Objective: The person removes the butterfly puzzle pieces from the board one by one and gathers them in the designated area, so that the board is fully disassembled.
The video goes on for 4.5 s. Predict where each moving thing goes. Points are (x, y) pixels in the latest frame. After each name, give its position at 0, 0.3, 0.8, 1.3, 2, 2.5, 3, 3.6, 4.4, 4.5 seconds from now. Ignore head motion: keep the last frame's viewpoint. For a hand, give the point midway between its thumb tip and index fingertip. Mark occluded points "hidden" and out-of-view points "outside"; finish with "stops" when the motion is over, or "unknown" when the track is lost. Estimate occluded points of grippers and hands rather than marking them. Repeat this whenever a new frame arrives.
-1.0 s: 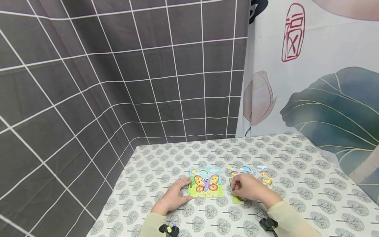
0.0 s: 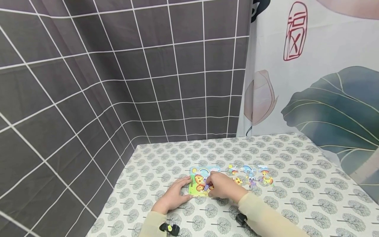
puzzle piece with purple butterfly body: (205, 192) (205, 191) (205, 191) (205, 188) (224, 190) (244, 195) (255, 196) (256, 196) hidden hidden
right hand: (210, 192) (210, 191) (211, 189) (211, 186) (230, 187) (249, 190) (261, 194) (256, 191) (220, 190) (219, 191)

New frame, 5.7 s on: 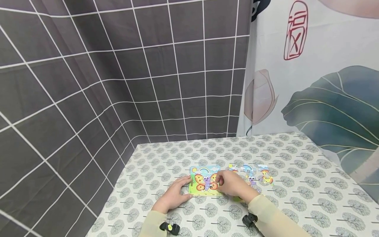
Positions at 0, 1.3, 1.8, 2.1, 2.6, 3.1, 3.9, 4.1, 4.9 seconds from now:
corner puzzle piece with orange wing: (216, 189) (232, 185) (245, 187) (257, 190) (267, 193) (271, 195) stops
right hand: (221, 188) (238, 182) (252, 185) (263, 188) (274, 190) (279, 192) (279, 178) (279, 168) (276, 153)

